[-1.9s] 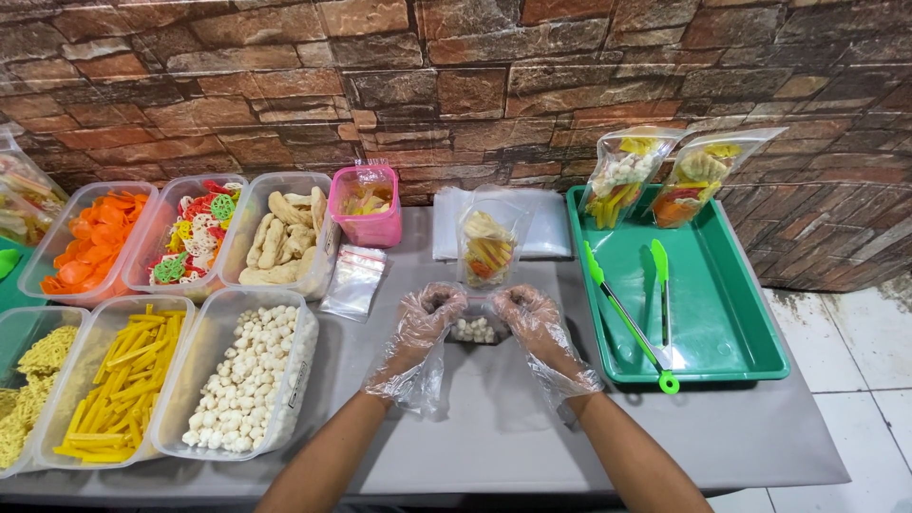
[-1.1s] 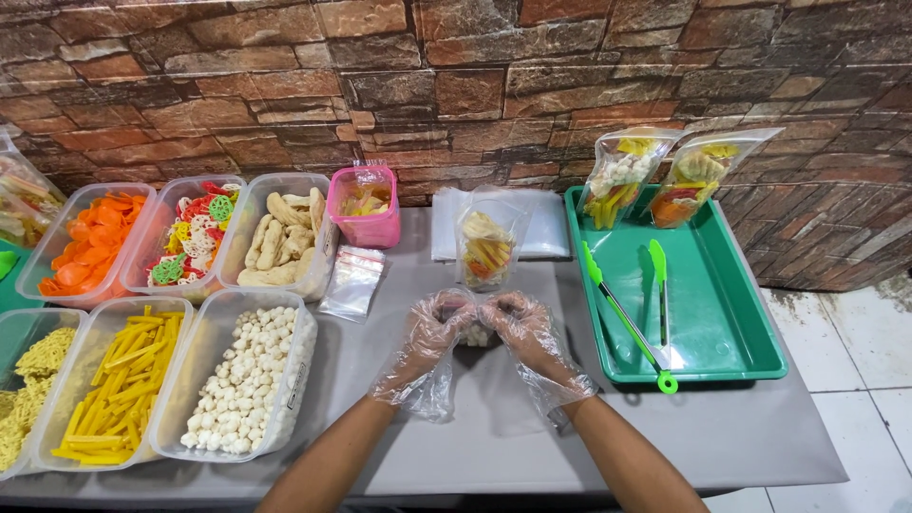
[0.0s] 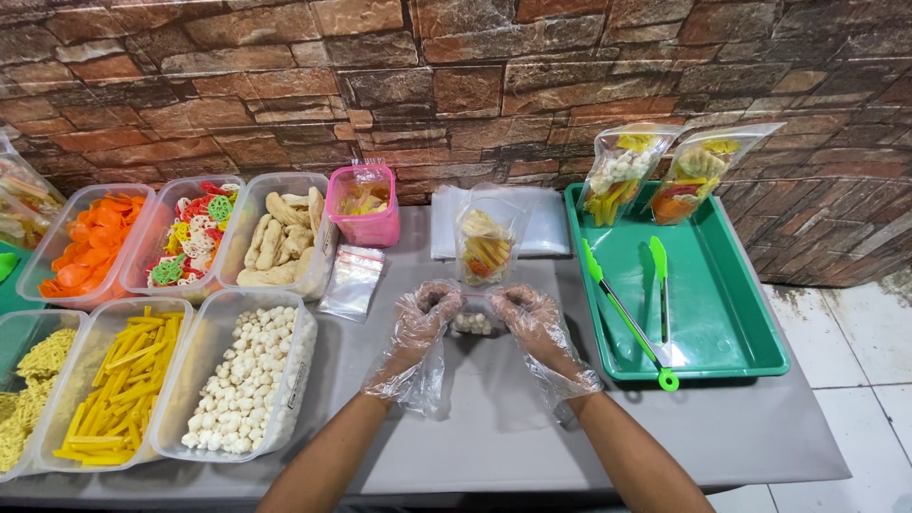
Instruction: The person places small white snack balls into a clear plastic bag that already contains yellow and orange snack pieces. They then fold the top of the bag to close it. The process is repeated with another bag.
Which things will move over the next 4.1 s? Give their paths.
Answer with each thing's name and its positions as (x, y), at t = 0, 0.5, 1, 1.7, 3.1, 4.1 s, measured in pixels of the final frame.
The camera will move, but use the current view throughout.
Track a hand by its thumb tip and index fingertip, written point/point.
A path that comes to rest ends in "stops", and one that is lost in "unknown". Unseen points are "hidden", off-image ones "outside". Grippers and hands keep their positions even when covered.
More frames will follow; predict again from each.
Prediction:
left hand: (461, 298)/(458, 295) (475, 307)/(471, 305) (468, 302)/(466, 301) (466, 299)/(463, 299) (483, 310)/(485, 293) (474, 316)/(480, 300)
right hand: (490, 294)/(493, 296) (484, 308)/(486, 309) (492, 301)/(494, 300) (491, 298)/(493, 297) (458, 309)/(458, 292) (493, 316)/(490, 310)

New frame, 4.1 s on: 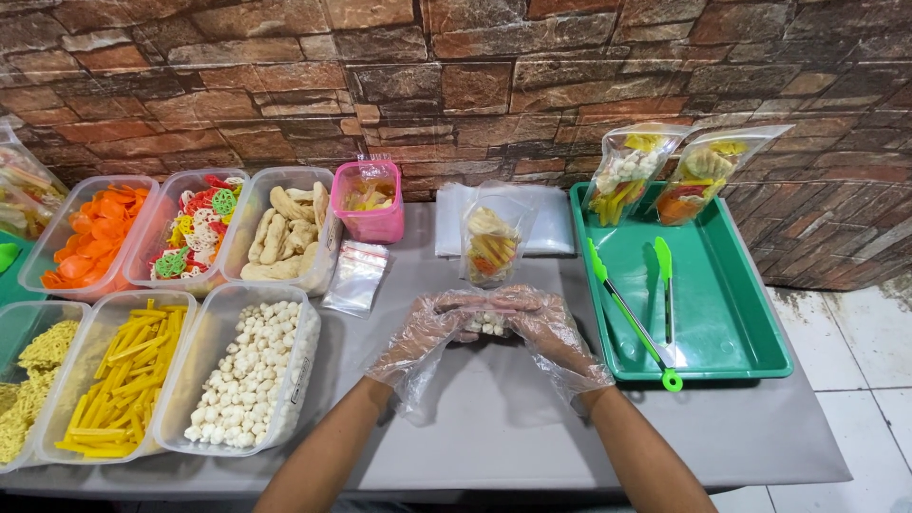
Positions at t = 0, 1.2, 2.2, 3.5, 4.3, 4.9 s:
small clear bag of white snack balls: (484, 322) (483, 312) (482, 306) (483, 303) (481, 304) (489, 325)
left hand: (476, 314)/(483, 298) (482, 318)/(496, 295) (498, 316)/(495, 287) (493, 311)/(497, 299) (493, 312)/(490, 290) (495, 333)/(497, 317)
right hand: (496, 314)/(493, 308) (504, 329)/(489, 325) (492, 310)/(489, 293) (489, 306)/(486, 305) (497, 305)/(494, 286) (491, 316)/(490, 311)

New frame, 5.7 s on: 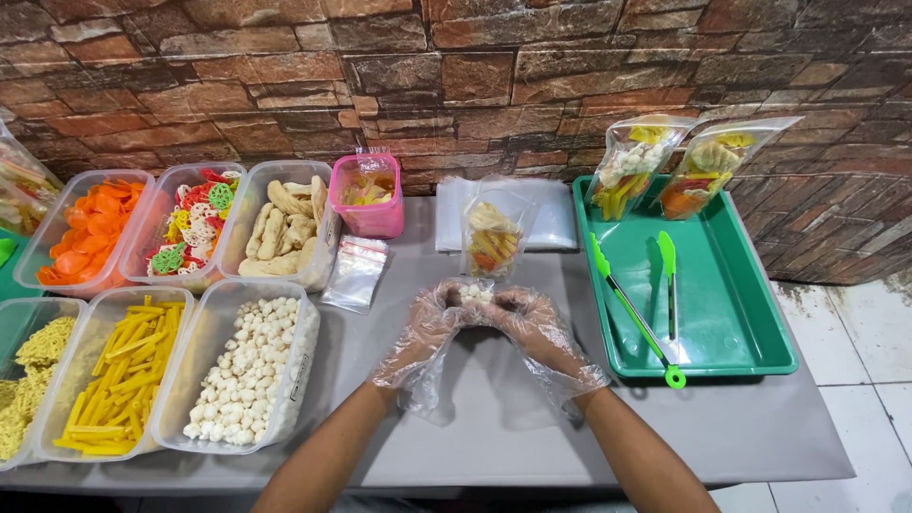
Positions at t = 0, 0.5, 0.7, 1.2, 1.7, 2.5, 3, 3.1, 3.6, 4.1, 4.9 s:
small clear bag of white snack balls: (476, 295) (477, 299) (479, 301) (478, 304) (479, 300) (481, 299) (494, 288) (506, 281) (514, 267) (504, 296) (556, 223)
clear pouch of yellow and orange snacks: (493, 235) (493, 235) (493, 235) (493, 235) (493, 235) (493, 235) (493, 235) (493, 235) (493, 235) (470, 250) (472, 267)
left hand: (485, 318)/(475, 293) (471, 303)/(460, 286) (474, 305)/(466, 289) (482, 307)/(478, 289) (470, 305)/(467, 287) (477, 304)/(475, 288) (462, 290)/(461, 285) (456, 277)/(447, 275) (502, 292)/(447, 235) (508, 283)/(438, 228) (485, 310)/(450, 229)
right hand: (478, 307)/(481, 300) (489, 291)/(487, 294) (490, 289)/(485, 297) (497, 299)/(490, 309) (463, 302)/(466, 304) (472, 309)/(477, 303) (484, 301)/(489, 290) (496, 291)/(502, 279) (510, 274)/(511, 262) (500, 306)/(499, 294) (546, 237)/(549, 231)

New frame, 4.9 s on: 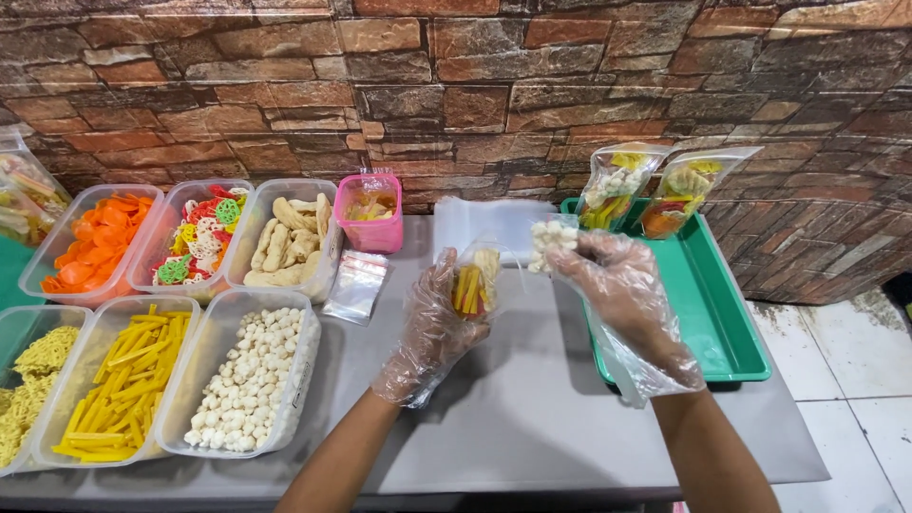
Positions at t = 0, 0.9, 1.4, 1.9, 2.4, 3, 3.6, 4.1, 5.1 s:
small clear bag of white snack balls: (553, 239) (484, 269) (482, 278) (480, 283) (481, 285) (475, 292) stops
right hand: (544, 253)/(547, 247) (496, 279)/(495, 275) (500, 287)/(504, 282) (502, 285)/(498, 283) (513, 287)/(508, 283) (519, 275)/(502, 283) (510, 299)/(506, 306) (495, 293)/(517, 297) (489, 284)/(509, 297)

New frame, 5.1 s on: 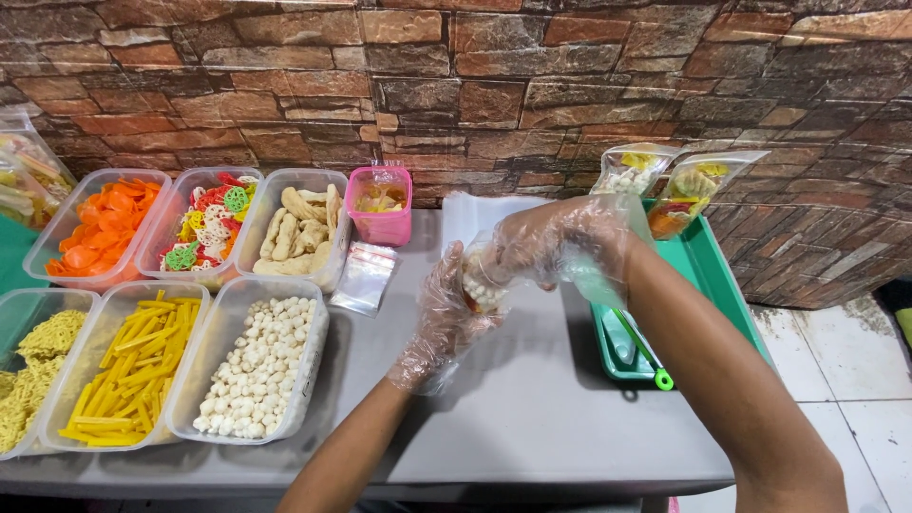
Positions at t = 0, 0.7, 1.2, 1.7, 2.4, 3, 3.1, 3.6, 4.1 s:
small clear bag of white snack balls: (483, 285) (476, 269) (486, 250) (495, 244) stops
clear pouch of yellow and orange snacks: (483, 278) (475, 261) (482, 247) (492, 242) stops
left hand: (504, 316)/(461, 242) (476, 282)/(441, 244) (422, 295)/(416, 276) (455, 272)/(434, 261) (452, 262)/(443, 260) (384, 200)/(381, 212) (380, 193)/(375, 202) (381, 231)/(370, 207) (371, 230)/(375, 215)
right hand: (497, 275)/(516, 289) (469, 317)/(470, 286) (503, 266)/(503, 260) (514, 265)/(512, 259) stops

